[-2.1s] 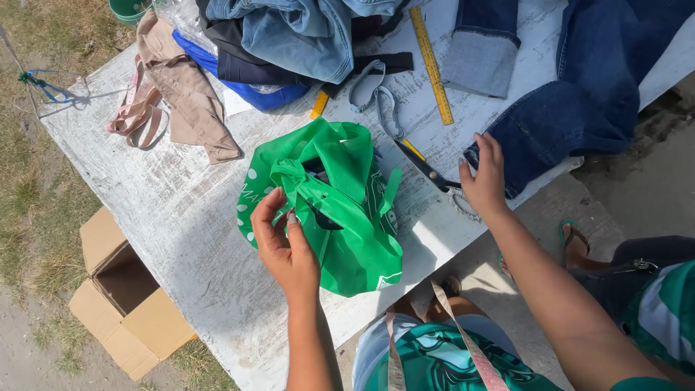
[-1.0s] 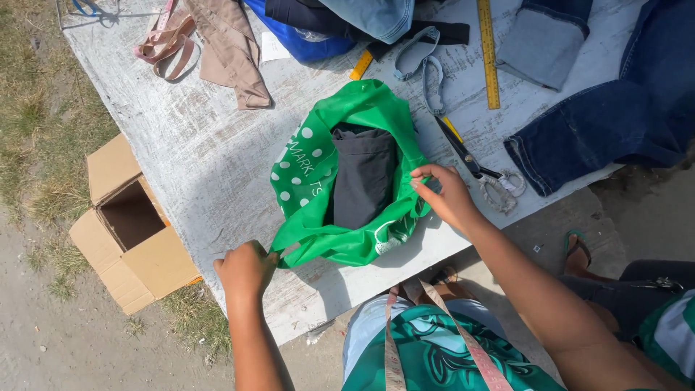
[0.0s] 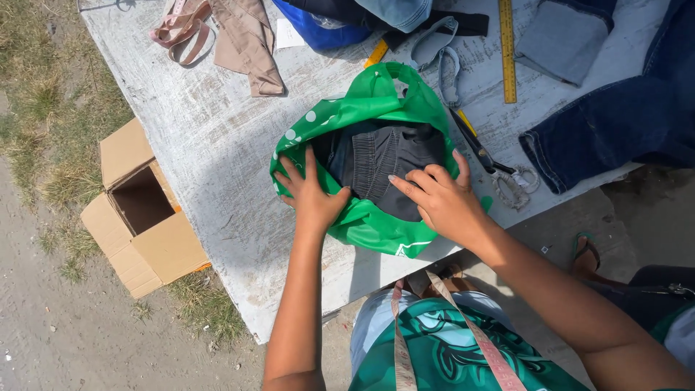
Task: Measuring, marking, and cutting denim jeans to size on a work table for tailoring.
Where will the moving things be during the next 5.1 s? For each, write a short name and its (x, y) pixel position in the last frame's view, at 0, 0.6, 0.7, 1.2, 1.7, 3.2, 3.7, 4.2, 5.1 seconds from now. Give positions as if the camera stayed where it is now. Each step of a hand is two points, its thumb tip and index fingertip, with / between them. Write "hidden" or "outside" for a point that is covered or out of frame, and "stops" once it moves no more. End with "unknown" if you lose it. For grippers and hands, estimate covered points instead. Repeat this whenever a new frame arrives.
green tote bag: (367, 163) (376, 168) (376, 166) (389, 170) (396, 172) (379, 184) stops
dark gray garment with elastic waistband: (389, 165) (406, 168) (408, 165) (435, 172) (445, 176) (488, 160) (403, 244) stops
blue jeans with tan waist patch: hidden (349, 137) (349, 137) (367, 152) (374, 167) (238, 109) (234, 138) (236, 131) (246, 139)
left hand: (347, 190)/(309, 148) (347, 173)/(335, 157) (353, 179)/(334, 161) (384, 162)/(365, 173) (362, 155)/(358, 170) (112, 109)/(38, 83) (8, 135)/outside (76, 90)/(57, 160) (195, 140)/(152, 223)
right hand: (421, 196)/(393, 177) (385, 205)/(362, 193) (388, 201)/(371, 188) (413, 214)/(398, 199) (407, 207)/(407, 188) (408, 193)/(408, 162) (491, 153)/(485, 139) (486, 165)/(488, 146) (430, 164)/(433, 151)

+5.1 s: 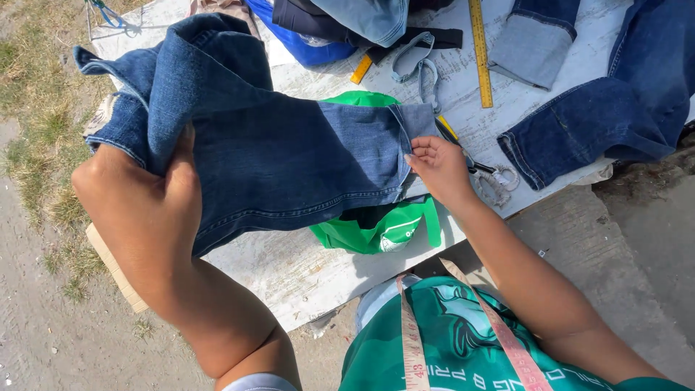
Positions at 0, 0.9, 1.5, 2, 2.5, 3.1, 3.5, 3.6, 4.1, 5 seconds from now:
blue jeans with tan waist patch: (233, 136) (248, 128) (331, 151) (356, 152) stops
dark blue jeans: (641, 81) (641, 81) (641, 81) (641, 81) (692, 44) outside outside outside outside outside
left hand: (183, 125)/(144, 192) (264, 132)/(245, 133) (410, 179)/(380, 186) (531, 160)/(496, 155) (504, 143)/(493, 150) (423, 176)/(410, 177) (426, 187)/(409, 187) (431, 186)/(410, 190) (432, 177)/(423, 177) (515, 115)/(510, 111)
right hand: (406, 157)/(410, 145) (377, 225)/(359, 197) (580, 221)/(560, 199) outside outside outside outside outside (583, 139)/(563, 102) (578, 154)/(578, 151)

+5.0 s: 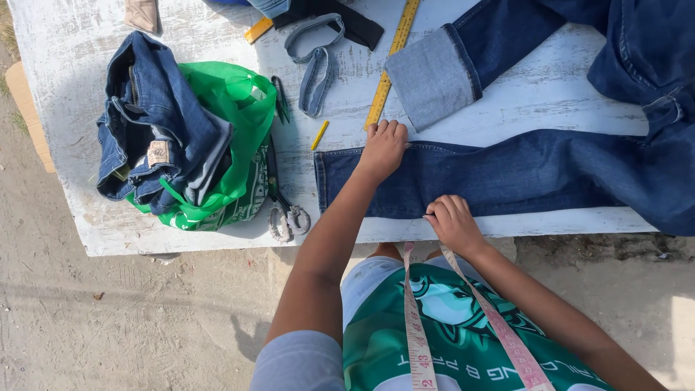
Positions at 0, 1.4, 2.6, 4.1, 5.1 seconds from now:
dark blue jeans: (619, 157) (635, 157) (636, 148) (572, 149) (569, 156)
left hand: (405, 146)/(400, 139) (509, 153)/(509, 136) (525, 126)/(529, 116) (332, 166)/(326, 171) (301, 228)/(285, 222)
right hand: (426, 215)/(430, 211) (478, 209)/(481, 211) (494, 204)/(496, 178) (365, 201)/(367, 154) (394, 176)/(386, 148)

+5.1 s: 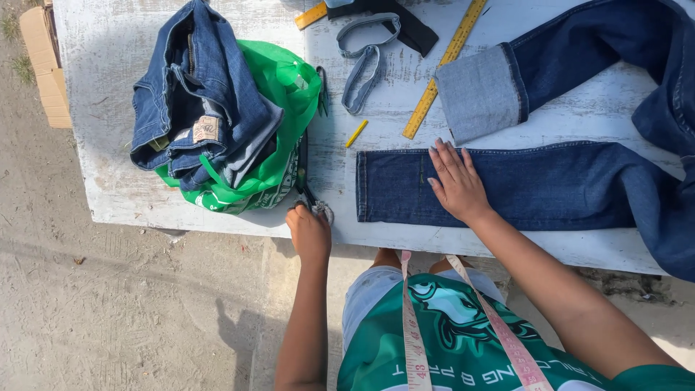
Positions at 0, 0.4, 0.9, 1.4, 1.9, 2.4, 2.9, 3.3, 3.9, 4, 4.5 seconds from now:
dark blue jeans: (624, 182) (624, 182) (624, 182) (602, 186) (599, 186) (600, 185) (598, 187) (603, 186) (607, 185) (608, 183) (612, 183)
scissors with white wrapped handles: (303, 187) (344, 245) (402, 290) (416, 269) (416, 254) (417, 252) (416, 259) (418, 243) stops
left hand: (321, 219)/(306, 210) (365, 261)/(362, 259) (413, 335)/(404, 335) (429, 299)/(423, 297) (427, 297)/(422, 289) (424, 299)/(423, 288) (426, 302)/(420, 303) (426, 294)/(419, 293) (429, 283)/(423, 280) (428, 273)/(421, 273) (425, 277)/(421, 281)
right hand: (429, 181)/(427, 151) (416, 186)/(412, 155) (418, 204)/(410, 174) (443, 209)/(444, 163) (441, 214)/(443, 164) (441, 214)/(443, 164) stops

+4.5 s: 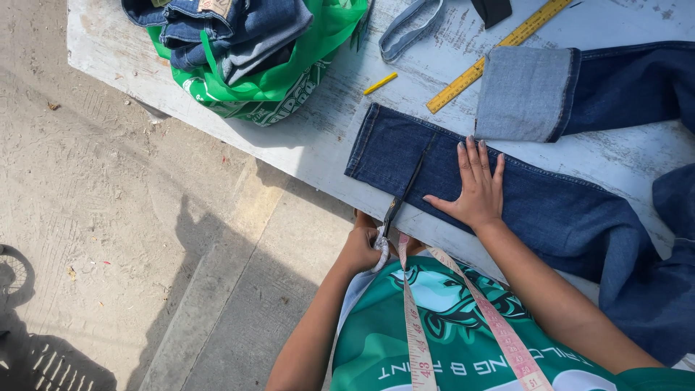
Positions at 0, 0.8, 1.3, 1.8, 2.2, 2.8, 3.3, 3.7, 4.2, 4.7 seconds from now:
dark blue jeans: (603, 230) (608, 228) (611, 230) (601, 229) (608, 228) (630, 244) (693, 241) outside outside outside
scissors with white wrapped handles: (391, 213) (399, 199) (414, 176) (411, 178) (411, 175) (394, 141) (354, 65) (341, 85) stops
left hand: (385, 250)/(380, 252) (393, 234)/(388, 234) (401, 215)/(399, 214) (401, 224)/(396, 221) (402, 219)/(396, 214) (383, 198)/(381, 189) (341, 100)/(339, 98) (548, 87)/(570, 81) (476, 22)/(476, 26) (522, 114)/(537, 105)
right hand: (427, 198)/(457, 145) (427, 198)/(458, 144) (428, 195)/(460, 145) (443, 137)/(441, 139) (443, 141)/(442, 144) (462, 159)/(463, 159) (541, 285)/(542, 287) (619, 77)/(627, 36) (660, 119)/(666, 115) (523, 194)/(534, 171)

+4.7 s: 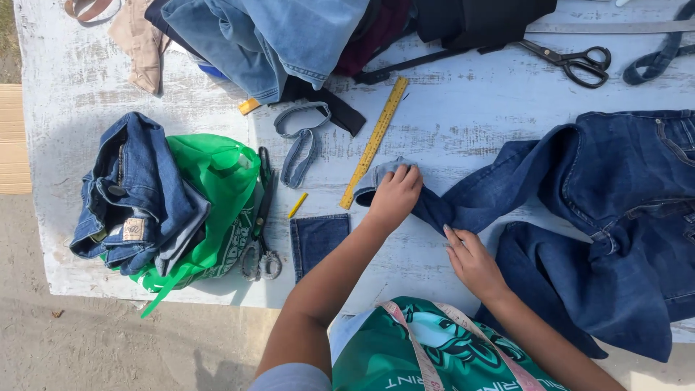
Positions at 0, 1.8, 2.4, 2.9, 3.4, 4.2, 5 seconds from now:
dark blue jeans: (592, 206) (602, 192) (599, 239) (547, 232) (551, 253) (553, 224) (582, 236)
left hand: (414, 186)/(419, 177) (282, 182)/(266, 198) (326, 228)/(334, 224) (359, 210)/(351, 217) (313, 209)/(313, 233) (361, 207)/(353, 213) (368, 191)/(364, 192)
right hand: (450, 246)/(446, 226) (580, 121)/(544, 124) unknown

